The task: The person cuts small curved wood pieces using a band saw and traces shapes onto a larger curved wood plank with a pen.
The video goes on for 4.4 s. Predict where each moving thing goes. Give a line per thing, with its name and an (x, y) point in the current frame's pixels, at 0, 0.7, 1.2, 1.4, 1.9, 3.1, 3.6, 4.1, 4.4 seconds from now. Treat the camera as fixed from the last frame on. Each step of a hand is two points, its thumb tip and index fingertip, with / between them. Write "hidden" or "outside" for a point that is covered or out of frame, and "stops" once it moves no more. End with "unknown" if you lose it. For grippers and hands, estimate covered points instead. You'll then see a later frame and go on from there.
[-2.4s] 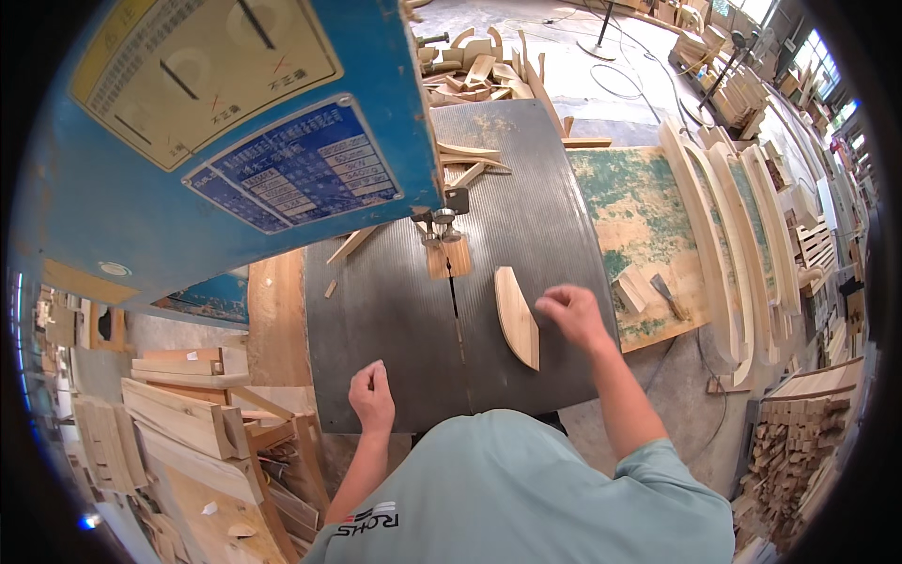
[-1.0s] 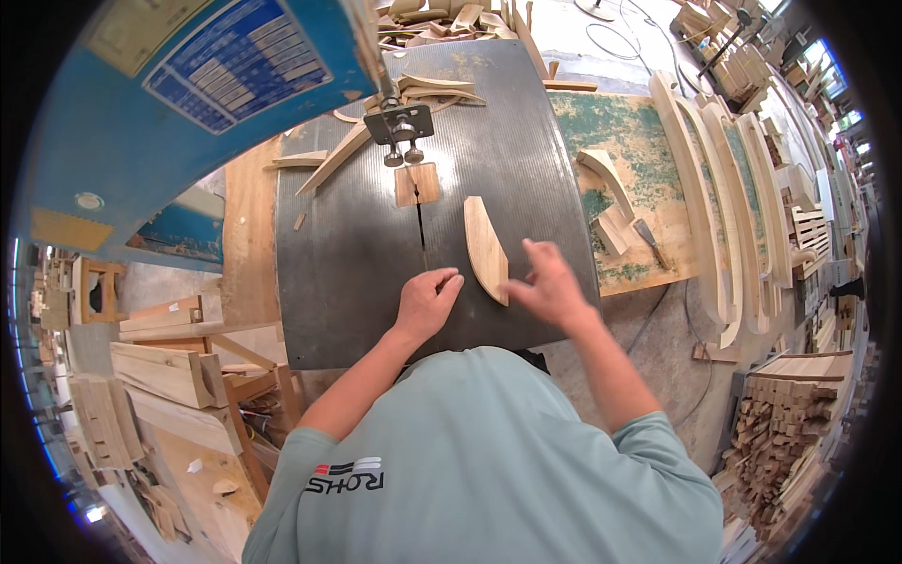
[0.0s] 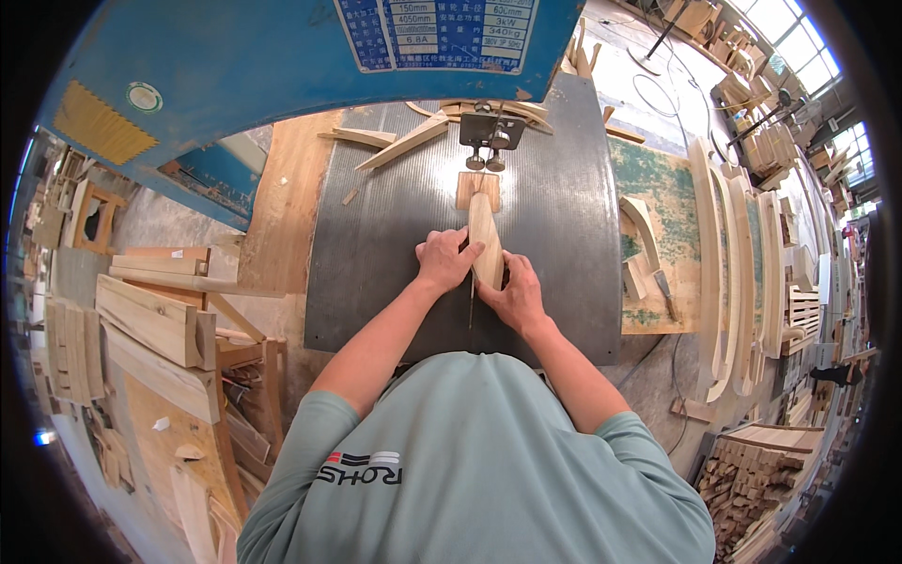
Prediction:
small curved wood piece: (485, 243) (487, 242) (486, 234) (485, 234) (488, 235) (486, 209) stops
left hand: (481, 247)/(471, 229) (482, 246)/(473, 229) (482, 236)/(473, 221) (480, 247)/(465, 230) (487, 271)/(473, 245) (483, 232)/(471, 213) (470, 218)/(468, 207) (474, 185)/(467, 190) (479, 181)/(476, 183)
right hand: (481, 283)/(502, 252) (482, 281)/(504, 251) (483, 272)/(503, 241) (485, 279)/(512, 247) (494, 283)/(499, 260) (489, 248)/(497, 238) (483, 238)/(493, 232) (499, 192)/(498, 196) (500, 190)/(501, 192)

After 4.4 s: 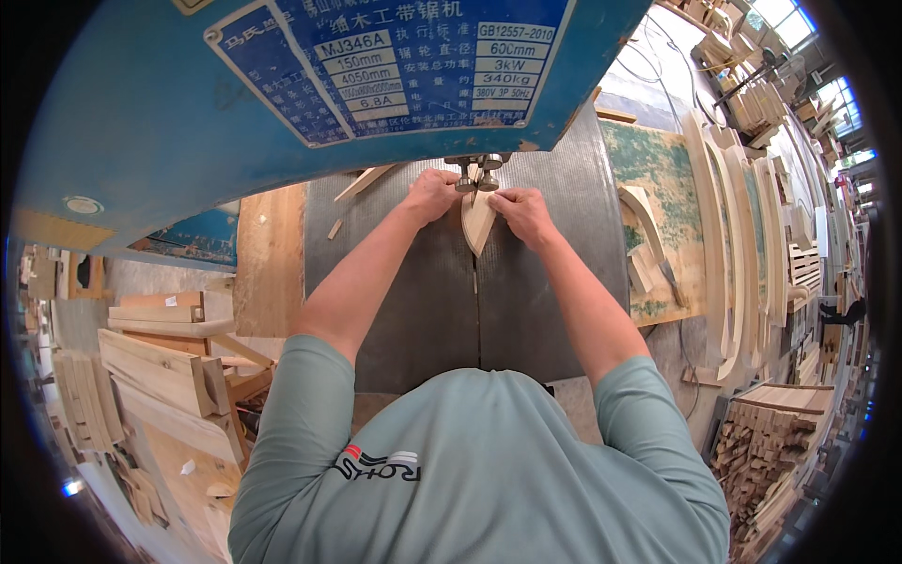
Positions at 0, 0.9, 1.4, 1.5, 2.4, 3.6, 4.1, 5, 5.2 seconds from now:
small curved wood piece: (476, 217) (470, 206) (468, 205) (456, 215) (340, 321) (377, 528) outside outside outside
left hand: (467, 190)/(464, 191) (463, 167)/(465, 160) (441, 162)/(441, 156) (438, 157)/(437, 152) (342, 326)/(339, 311) (373, 527)/(378, 525) outside outside outside
right hand: (491, 199)/(492, 200) (491, 179)/(491, 180) (495, 164)/(495, 172) (490, 157)/(490, 163) (611, 290)/(622, 287) (468, 449)/(455, 444) outside outside outside/(287, 563)

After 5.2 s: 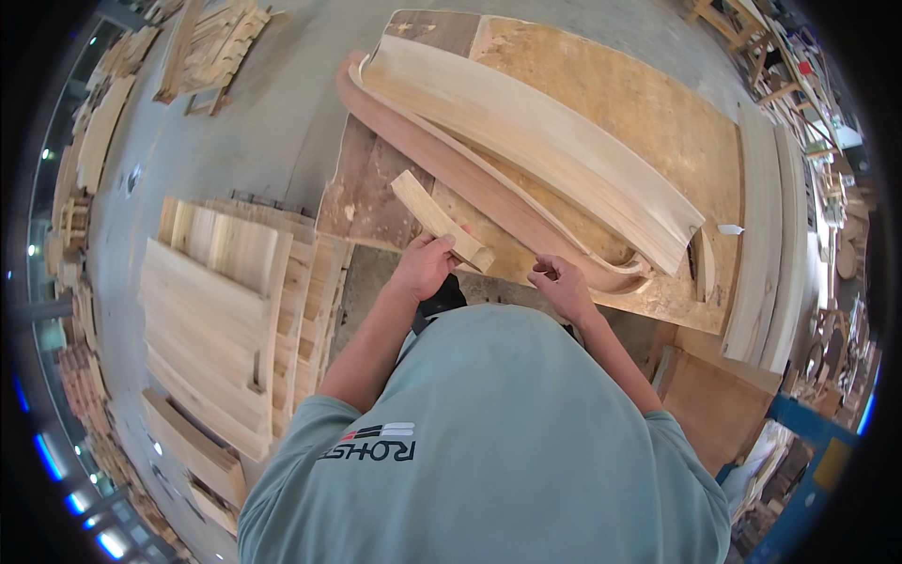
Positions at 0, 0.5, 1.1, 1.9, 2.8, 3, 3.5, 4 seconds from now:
small curved wood piece: (440, 224) (400, 163) (488, 187) (584, 300) (624, 309) (628, 304) (608, 294) (622, 296)
long curved reddish wood template: (476, 180) (479, 196) (495, 224) stops
left hand: (448, 238)/(457, 224) (415, 176)/(414, 173) (482, 206)/(477, 199) (579, 293)/(570, 303) (586, 333)/(589, 322) (598, 341)/(600, 339) (565, 297)/(563, 284) (577, 291)/(585, 279)
right hand: (529, 278)/(536, 260) (519, 215)/(524, 200) (533, 234)/(528, 230) (621, 303)/(626, 288) (647, 302)/(640, 290) (624, 327)/(617, 312) (634, 302)/(630, 299) (653, 308)/(656, 290)

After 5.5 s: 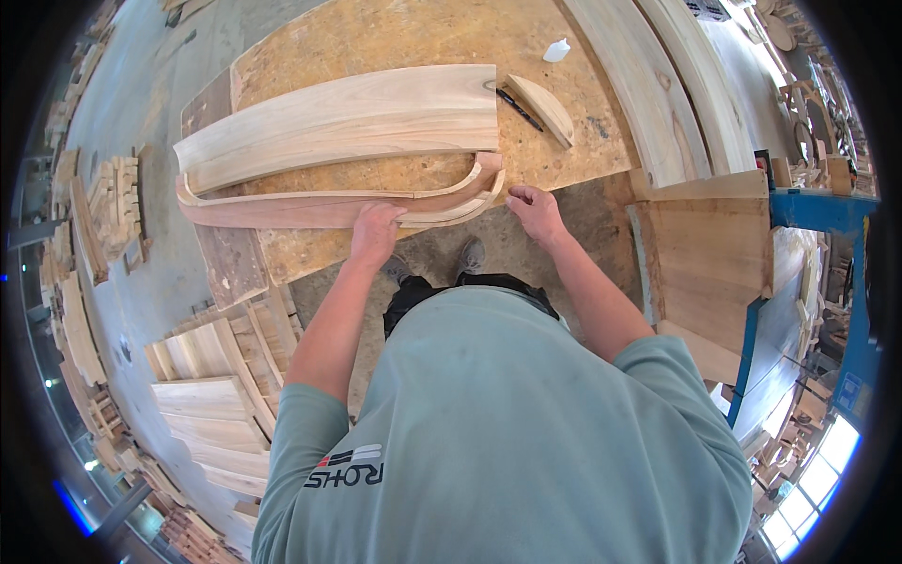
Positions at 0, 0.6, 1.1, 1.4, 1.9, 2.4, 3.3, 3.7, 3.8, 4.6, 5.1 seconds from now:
small curved wood piece: (454, 213) (461, 206) (461, 202) (472, 227) (466, 225) (468, 223) (475, 224) (468, 215) (465, 207) stops
left hand: (396, 222)/(402, 211) (413, 228)/(419, 214) (423, 230)/(425, 214) (445, 250)/(446, 231) (421, 245)/(418, 222) (422, 245)/(418, 223) (445, 235)/(449, 231) (432, 238)/(419, 227) (424, 232)/(414, 217) (428, 225)/(432, 212) (428, 225)/(435, 213)
right hand: (507, 199)/(510, 193) (499, 197)/(496, 196) (498, 199)/(497, 198) (497, 215)/(494, 205) (496, 204)/(491, 196) (495, 202)/(490, 197) (507, 197)/(499, 192) (508, 186)/(504, 186) (502, 179)/(501, 179) (504, 171)/(502, 161) (529, 131)/(530, 129)

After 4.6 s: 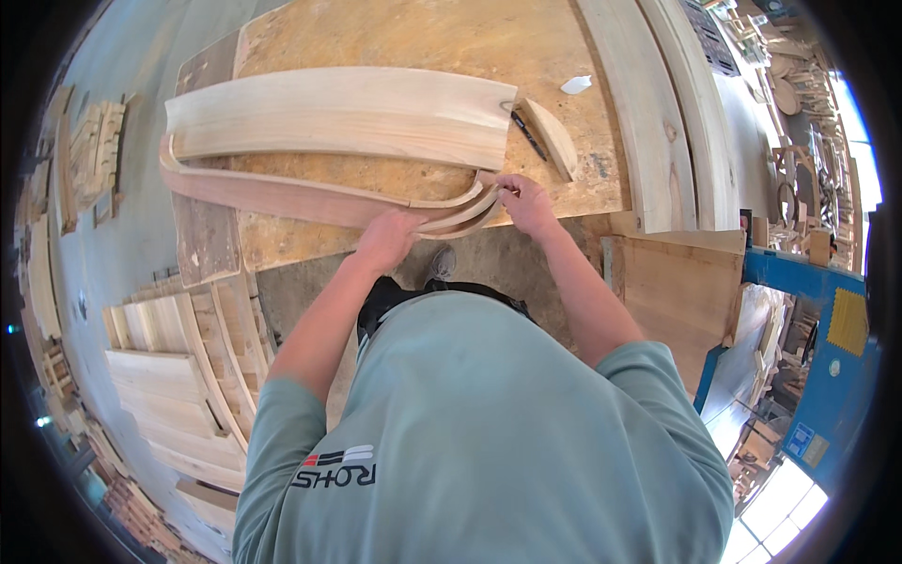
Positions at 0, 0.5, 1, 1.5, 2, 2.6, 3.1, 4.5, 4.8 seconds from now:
small curved wood piece: (459, 216) (460, 217) (452, 223) (444, 226) (459, 219) (463, 210) (441, 200) (430, 200) (429, 207)
black pen: (528, 135) (526, 131) (519, 127) (515, 124) (532, 153) (474, 312) (401, 366) (458, 293) (461, 257)
left hand: (416, 234)/(422, 221) (416, 235)/(425, 223) (400, 238)/(405, 224) (391, 238)/(397, 225) (428, 235)/(429, 221) (441, 218)/(436, 213) (435, 204)/(432, 196) (435, 196)/(426, 197) (436, 200)/(426, 205)
right hand: (500, 193)/(499, 182) (532, 157)/(533, 155) (524, 144)/(522, 140) (523, 140)/(521, 137) (526, 171)/(525, 166) (467, 307)/(468, 303) (397, 360)/(400, 357) (457, 294)/(458, 285) (463, 269)/(474, 262)

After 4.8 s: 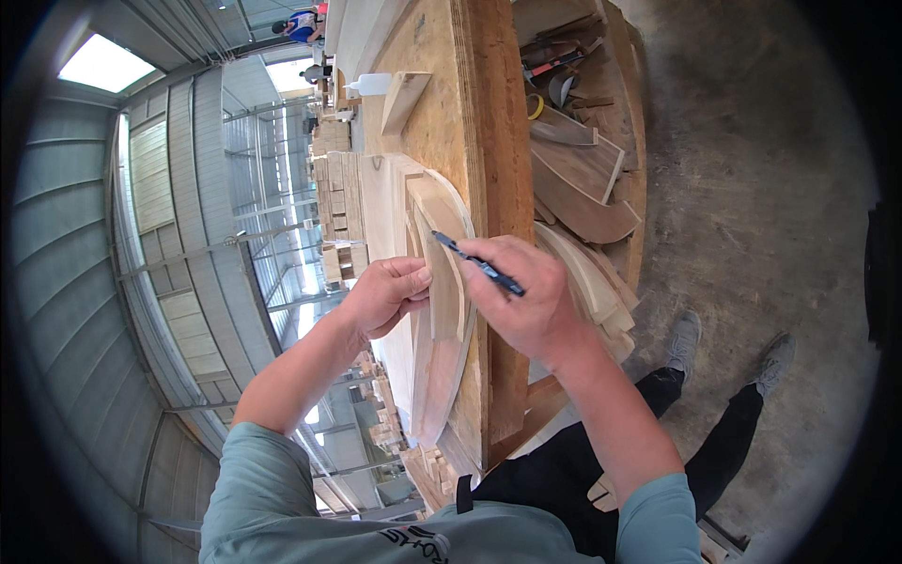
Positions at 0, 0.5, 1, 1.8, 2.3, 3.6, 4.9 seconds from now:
small curved wood piece: (443, 275) (420, 239) (434, 279) (430, 284) (430, 287) (489, 238) hidden
black pen: (478, 264) (436, 254) (471, 290) (479, 350) (475, 372) (339, 174) (226, 29)
left hand: (430, 265)/(436, 279) (426, 274)/(442, 275) (425, 274)/(435, 281) (417, 271)/(435, 276) (414, 265)/(433, 269) (485, 268)/(491, 273) unknown
right hand: (473, 272)/(469, 249) (430, 255)/(434, 237) (463, 289)/(468, 274) (474, 353)/(478, 334) (472, 374)/(476, 358) (547, 185)/(520, 139) unknown

